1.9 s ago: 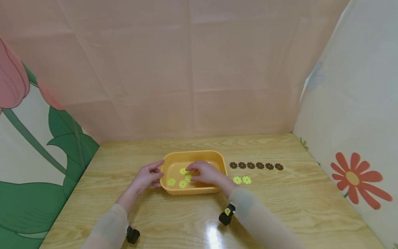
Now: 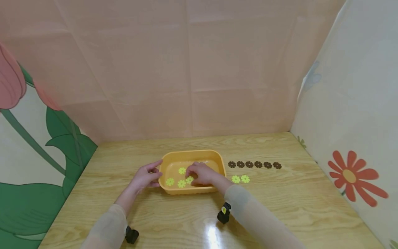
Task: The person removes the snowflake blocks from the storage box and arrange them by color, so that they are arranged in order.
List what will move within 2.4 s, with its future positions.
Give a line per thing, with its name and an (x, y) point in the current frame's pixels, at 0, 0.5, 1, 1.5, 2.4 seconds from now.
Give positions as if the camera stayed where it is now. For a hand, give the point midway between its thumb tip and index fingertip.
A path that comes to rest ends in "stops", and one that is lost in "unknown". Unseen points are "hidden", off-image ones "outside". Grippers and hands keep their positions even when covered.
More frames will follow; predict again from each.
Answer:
yellow snowflake block: (189, 180) (190, 180) (190, 179) (189, 178) (198, 167)
right hand: (196, 181) (197, 181) (197, 181) (195, 179) (204, 168)

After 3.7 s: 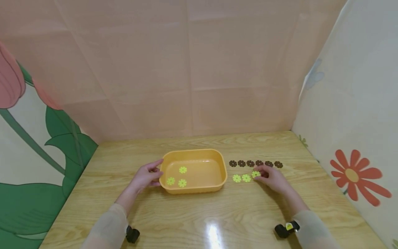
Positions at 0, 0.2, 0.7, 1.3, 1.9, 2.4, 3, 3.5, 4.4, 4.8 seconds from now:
right hand: (261, 174) (261, 175) (262, 177) (264, 173) (255, 164) (228, 161) (200, 170) (189, 170) (190, 172) (192, 175)

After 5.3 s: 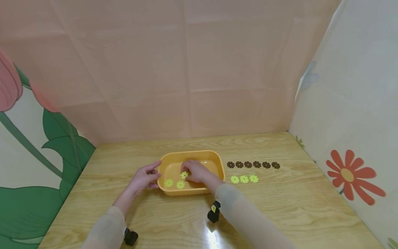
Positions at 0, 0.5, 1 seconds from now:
yellow snowflake block: (184, 175) (184, 174) (189, 168)
right hand: (191, 177) (190, 175) (195, 169)

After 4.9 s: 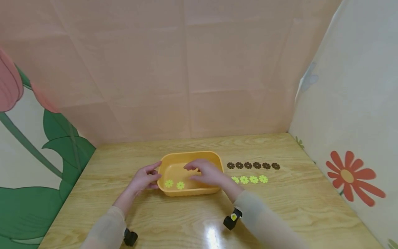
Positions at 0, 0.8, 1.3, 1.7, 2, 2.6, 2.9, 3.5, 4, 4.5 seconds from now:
yellow snowflake block: (180, 185) (180, 185) (180, 185) (180, 186) (181, 185) (182, 183) (182, 182) (184, 174) (194, 165) (224, 162)
right hand: (195, 174) (187, 182) (187, 185) (188, 186) (189, 185) (189, 185) (190, 183) (190, 175) (201, 166) (232, 163)

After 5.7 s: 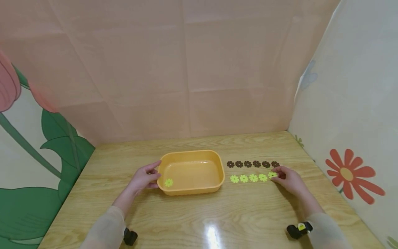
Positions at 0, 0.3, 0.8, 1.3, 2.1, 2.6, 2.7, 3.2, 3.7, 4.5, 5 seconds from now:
right hand: (279, 175) (279, 175) (280, 176) (278, 168) (236, 162) (209, 170) (203, 172) (184, 177) (175, 178) (175, 183) (177, 186)

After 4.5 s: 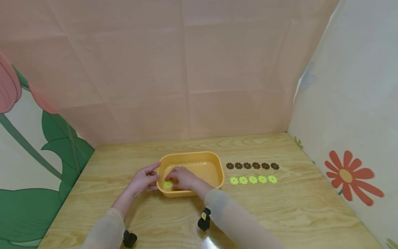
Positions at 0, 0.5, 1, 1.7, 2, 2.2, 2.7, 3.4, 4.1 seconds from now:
yellow snowflake block: (168, 185) (169, 187) (170, 187) (169, 186) (169, 185) (169, 185) (173, 177) (226, 159) (278, 172)
right hand: (175, 185) (177, 187) (177, 187) (177, 185) (177, 183) (177, 183) (180, 175) (235, 158) (288, 171)

